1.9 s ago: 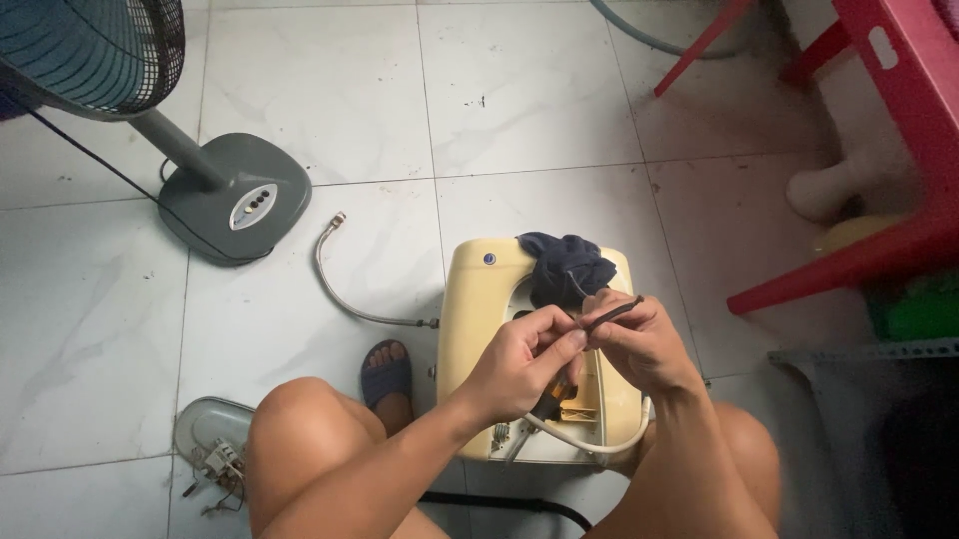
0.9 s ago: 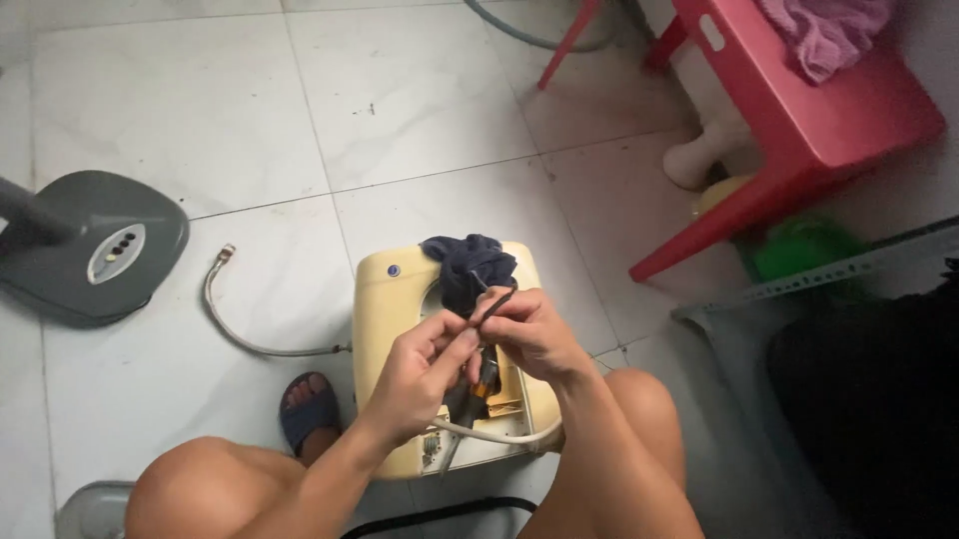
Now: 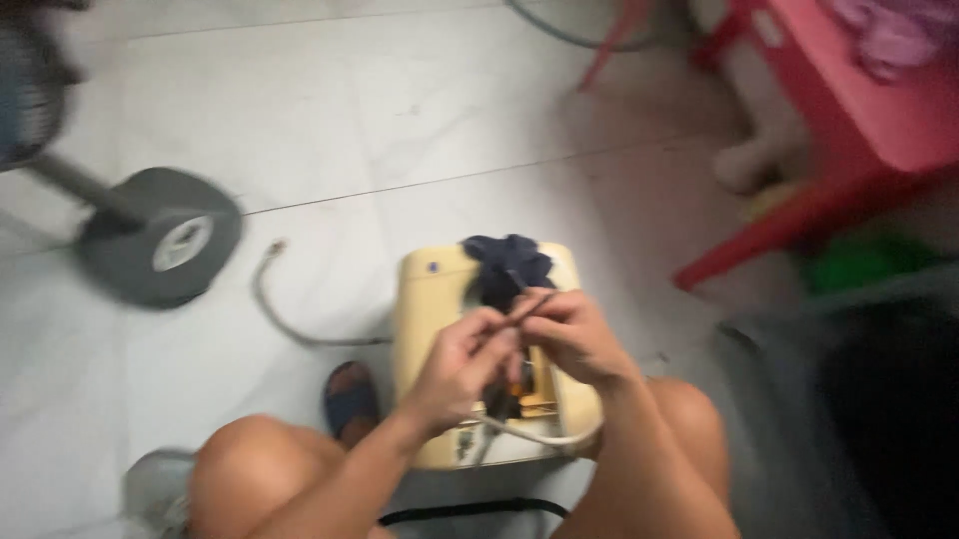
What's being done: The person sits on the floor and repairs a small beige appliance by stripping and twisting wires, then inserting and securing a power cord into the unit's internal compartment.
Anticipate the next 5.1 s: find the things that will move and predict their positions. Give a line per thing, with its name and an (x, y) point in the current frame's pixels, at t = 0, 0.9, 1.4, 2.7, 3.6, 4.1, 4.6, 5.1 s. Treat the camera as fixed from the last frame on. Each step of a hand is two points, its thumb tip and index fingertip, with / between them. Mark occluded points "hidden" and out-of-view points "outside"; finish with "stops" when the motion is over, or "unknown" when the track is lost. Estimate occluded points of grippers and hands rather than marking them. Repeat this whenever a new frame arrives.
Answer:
white power cord: (562, 440) (543, 444) (542, 444) (599, 274) (564, 255) (663, 276) (678, 268) (570, 282)
left hand: (513, 332)/(520, 340) (513, 333)/(518, 347) (512, 337)/(517, 348) (445, 276)/(461, 296) (543, 344)/(549, 348) (421, 331)/(465, 302) (473, 339)/(494, 324) (525, 338)/(531, 285)
right hand: (520, 324)/(519, 335) (524, 329)/(507, 324) (520, 328)/(503, 326) (622, 245)/(608, 260) (584, 289)/(570, 281) (657, 264)/(643, 269) (653, 259)/(650, 255) (526, 296)/(507, 284)

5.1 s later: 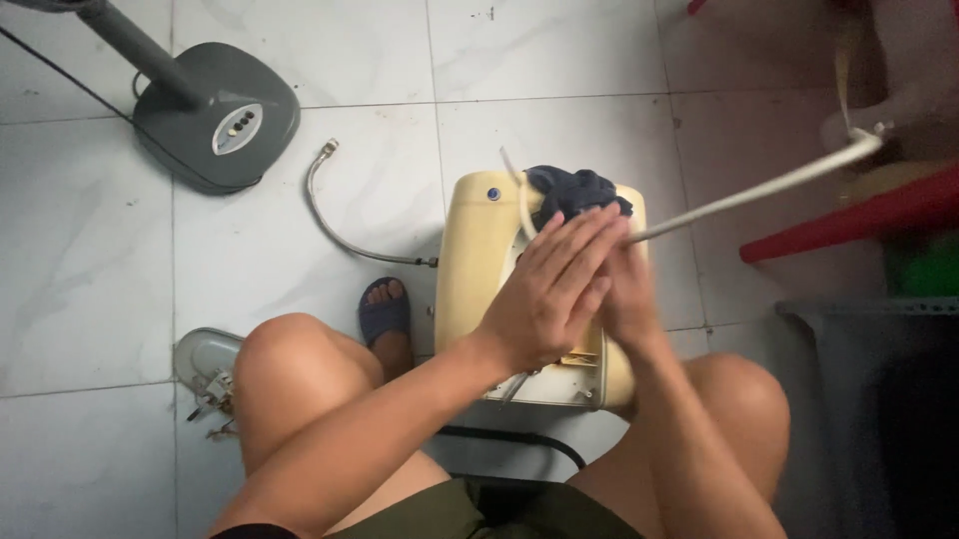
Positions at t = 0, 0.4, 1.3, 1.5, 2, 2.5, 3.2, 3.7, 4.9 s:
white power cord: (659, 229) (527, 208) (478, 171) (476, 170) (473, 165) (472, 171) (455, 161) (359, 138) hidden
black and orange screwdriver: (517, 383) (517, 383) (548, 369) (555, 366) (577, 281) (622, 235) (657, 213) (835, 241) hidden
left hand: (607, 283)/(628, 224) (529, 228)/(541, 198) (474, 182)/(484, 174) (472, 177)/(481, 169) (470, 173)/(479, 164) (472, 176)/(485, 164) (473, 168)/(470, 165) (346, 160)/(344, 158) unknown
right hand: (606, 237)/(582, 220) (499, 303)/(497, 290) (536, 343)/(545, 342) (544, 341)/(549, 340) (564, 288)/(558, 247) (602, 261)/(638, 193) (631, 228)/(685, 164) (863, 231)/(824, 233) (786, 523)/(781, 514)

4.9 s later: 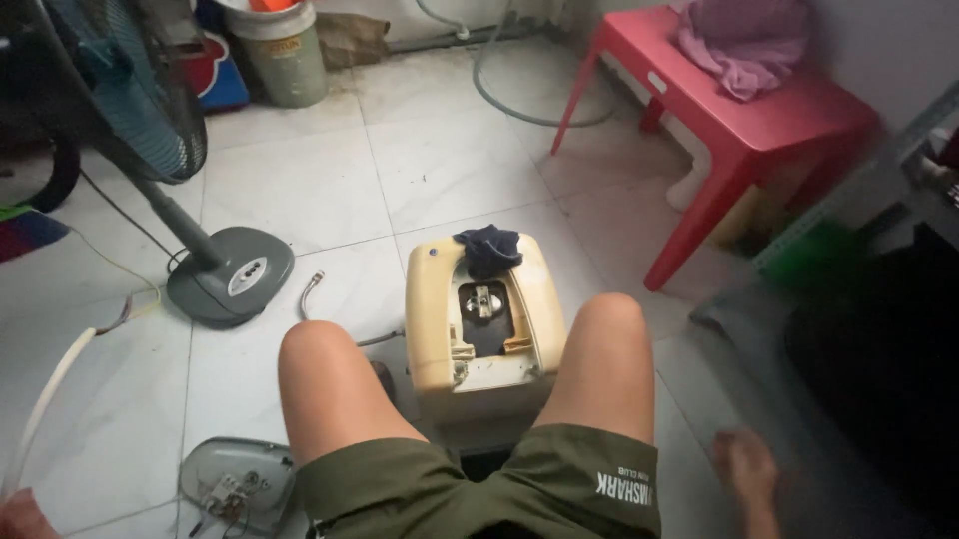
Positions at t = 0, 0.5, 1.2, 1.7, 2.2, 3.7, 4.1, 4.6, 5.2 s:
white power cord: hidden hidden (504, 230) (501, 249) (529, 272) (566, 296) (590, 273) (596, 280) (574, 289)

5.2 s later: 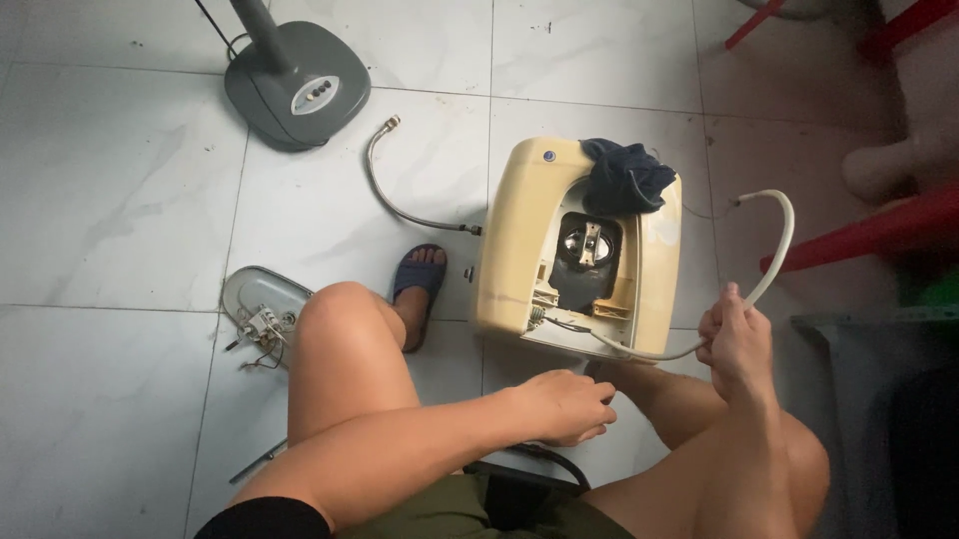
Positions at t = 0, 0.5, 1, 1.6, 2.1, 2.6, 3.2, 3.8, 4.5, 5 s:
white power cord: (749, 299) (739, 301) (741, 307) (673, 324) (656, 323) (633, 316) (649, 317) (668, 326) (661, 330) (657, 329)
left hand: (600, 431)/(598, 423) (598, 432)/(600, 423) (602, 406)/(607, 391) (590, 374)/(624, 341) (590, 339)/(594, 336) (571, 327)/(582, 321) (570, 324)/(575, 319) (561, 328)/(563, 329) (539, 320)/(544, 328) (534, 318)/(539, 331)
right hand: (731, 286)/(727, 323) (727, 285)/(715, 317) (733, 287)/(720, 314) (693, 288)/(683, 308) (668, 302)/(665, 311) (658, 303)/(651, 301) (688, 323)/(676, 318) (706, 322)/(715, 338) (696, 325)/(714, 344) (694, 324)/(710, 337)

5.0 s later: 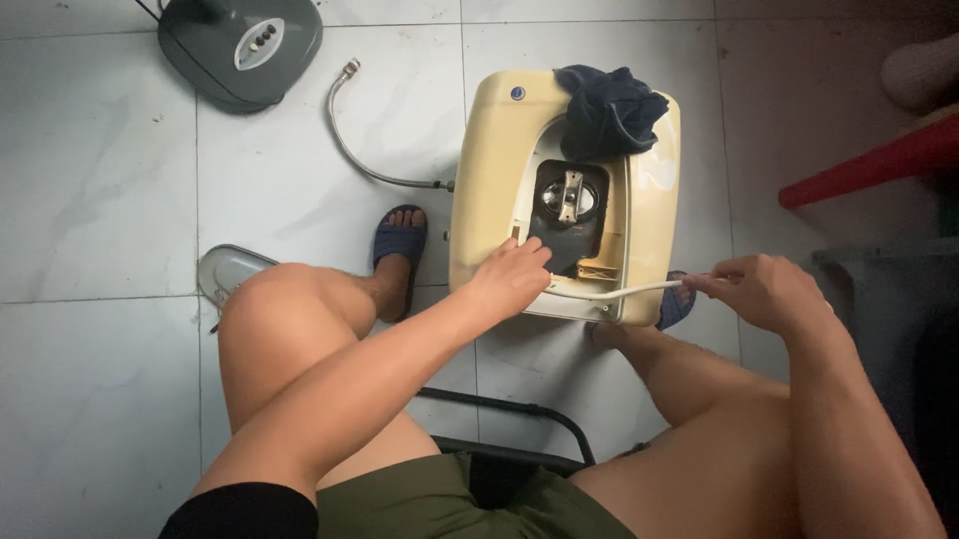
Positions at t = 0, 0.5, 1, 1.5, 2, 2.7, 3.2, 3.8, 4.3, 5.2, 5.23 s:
white power cord: (647, 287) (648, 287) (613, 286) (553, 279) (648, 309) (587, 286) (574, 290) (600, 285) (645, 277) (692, 287) (691, 286)
beige water heater: (566, 199) (566, 199) (566, 199) (566, 199) (566, 199) (566, 199) (566, 199) (586, 199) (605, 182) (635, 175) (636, 176)
left hand: (513, 282)/(519, 296) (538, 280)/(539, 296) (513, 287)/(538, 283) (488, 249)/(511, 244) (517, 286)/(527, 282) (525, 277)/(533, 264) (493, 198)/(462, 199) (534, 202)/(476, 207) (581, 204)/(514, 177) (678, 226)/(629, 155) (680, 225)/(633, 154)
right hand: (688, 280)/(708, 292) (684, 281)/(714, 313) (635, 280)/(667, 306) (567, 280)/(595, 298) (549, 290)/(554, 295) (605, 294)/(595, 291) (587, 297)/(582, 300) (624, 296)/(616, 295) (667, 285)/(660, 288) (703, 301)/(689, 296) (704, 301)/(690, 298)

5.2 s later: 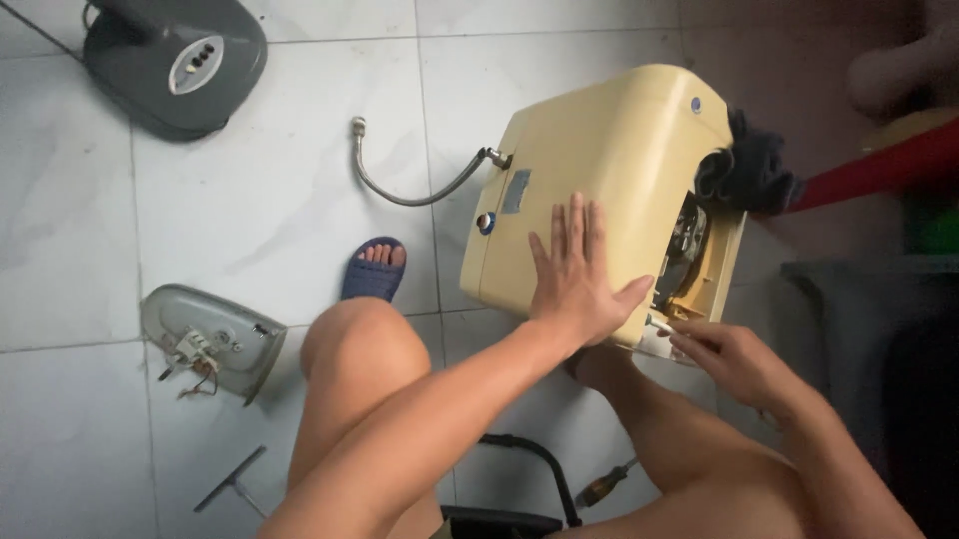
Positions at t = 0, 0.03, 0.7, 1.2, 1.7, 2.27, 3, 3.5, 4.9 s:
white power cord: (664, 328) (662, 327) (658, 331) (644, 325) (639, 324) (660, 338) (660, 338) (660, 338) (646, 327)
beige water heater: (602, 210) (603, 211) (609, 199) (610, 203) (611, 205) (619, 213) (641, 218) (618, 226) (620, 216)
dark blue cloth: (746, 168) (746, 168) (746, 168) (746, 168) (746, 168) (746, 168) (757, 219) (898, 333) outside
left hand: (646, 278)/(593, 201) (648, 278)/(597, 201) (630, 284)/(589, 199) (624, 283)/(586, 200) (621, 285)/(584, 202) (612, 291)/(577, 205) (598, 293)/(562, 210) (606, 281)/(571, 205) (626, 284)/(582, 204)
right hand: (675, 344)/(661, 336) (676, 344)/(662, 339) (669, 350)/(670, 363) (649, 338)/(665, 352) (645, 335)/(639, 337) (812, 250)/(807, 262) (730, 246)/(740, 246) (924, 333)/(909, 346) (636, 335)/(626, 335)

